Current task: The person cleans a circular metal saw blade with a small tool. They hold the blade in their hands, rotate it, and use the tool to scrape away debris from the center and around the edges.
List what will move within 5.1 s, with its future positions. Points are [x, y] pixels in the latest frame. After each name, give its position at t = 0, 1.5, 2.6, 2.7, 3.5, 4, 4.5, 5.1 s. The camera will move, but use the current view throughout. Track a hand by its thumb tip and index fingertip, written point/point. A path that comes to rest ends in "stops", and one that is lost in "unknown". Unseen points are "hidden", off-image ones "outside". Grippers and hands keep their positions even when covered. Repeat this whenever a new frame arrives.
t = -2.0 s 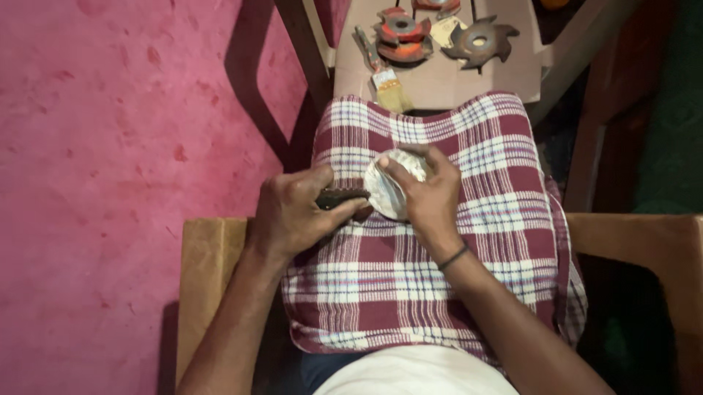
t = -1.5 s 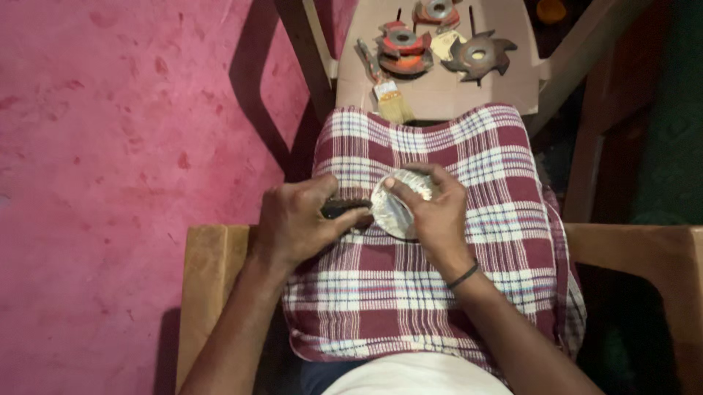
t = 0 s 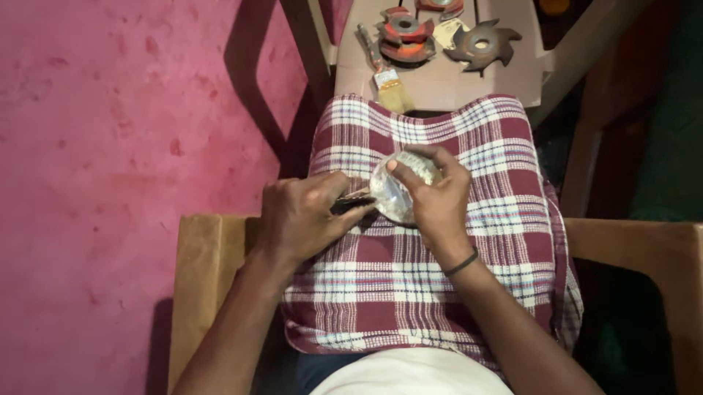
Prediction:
round silver grinding disc: [403, 188] [413, 191] [411, 192] [410, 193] [437, 152] [411, 166] [403, 174] [398, 174]
left hand: [370, 207]/[342, 198] [370, 206]/[336, 200] [366, 208]/[333, 201] [364, 208]/[333, 201] [370, 201]/[327, 200] [373, 200]/[333, 195] stops
right hand: [390, 165]/[403, 149] [404, 168]/[416, 152] [400, 170]/[411, 154] [397, 172]/[408, 156] [446, 150]/[436, 138] [401, 181]/[409, 157] [385, 189]/[421, 141] [382, 184]/[419, 137]

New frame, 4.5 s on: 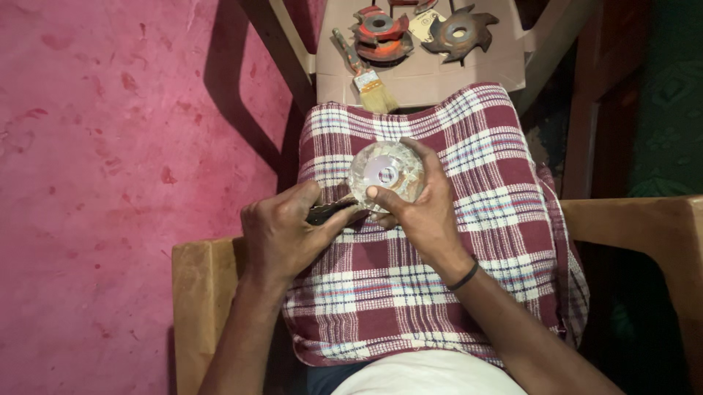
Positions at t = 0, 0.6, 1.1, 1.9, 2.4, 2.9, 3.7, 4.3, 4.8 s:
round silver grinding disc: [387, 177] [381, 177] [382, 175] [377, 174] [440, 180] [427, 168] [396, 179] stops
dark toothed circular saw blade: [328, 212] [328, 211] [331, 210] [331, 211] [315, 220] [326, 206] [337, 203] stops
left hand: [353, 210]/[316, 207] [355, 211]/[316, 209] [356, 211]/[318, 207] [355, 209]/[316, 210] [342, 225]/[301, 222] [352, 212]/[308, 210] [360, 202]/[321, 202] [360, 205]/[326, 201] [359, 203]/[320, 203]
right hand: [369, 194]/[402, 141] [367, 190]/[399, 137] [364, 185]/[397, 134] [364, 183]/[396, 137] [442, 182]/[404, 156] [437, 161]/[420, 150] [380, 189]/[406, 142] [370, 189]/[403, 142] [373, 190]/[406, 142]

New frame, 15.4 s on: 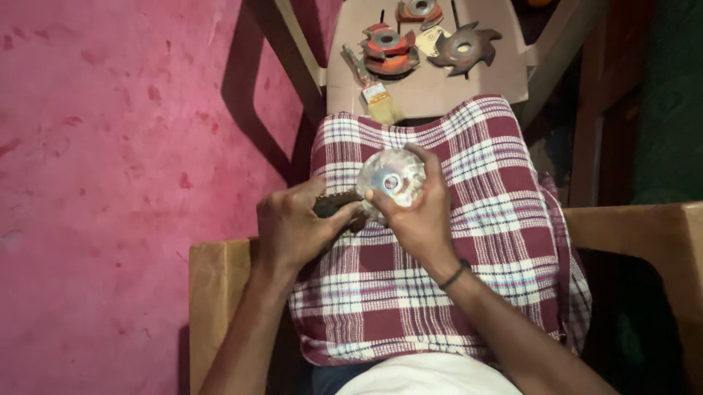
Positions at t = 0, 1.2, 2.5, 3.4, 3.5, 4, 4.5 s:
round silver grinding disc: [391, 182] [433, 166] [404, 185] [400, 194] stops
dark toothed circular saw blade: [334, 204] [341, 217] [341, 208] stops
right hand: [369, 196]/[407, 149] [415, 167]/[447, 139] [384, 195]/[418, 152] [379, 196]/[409, 158] stops

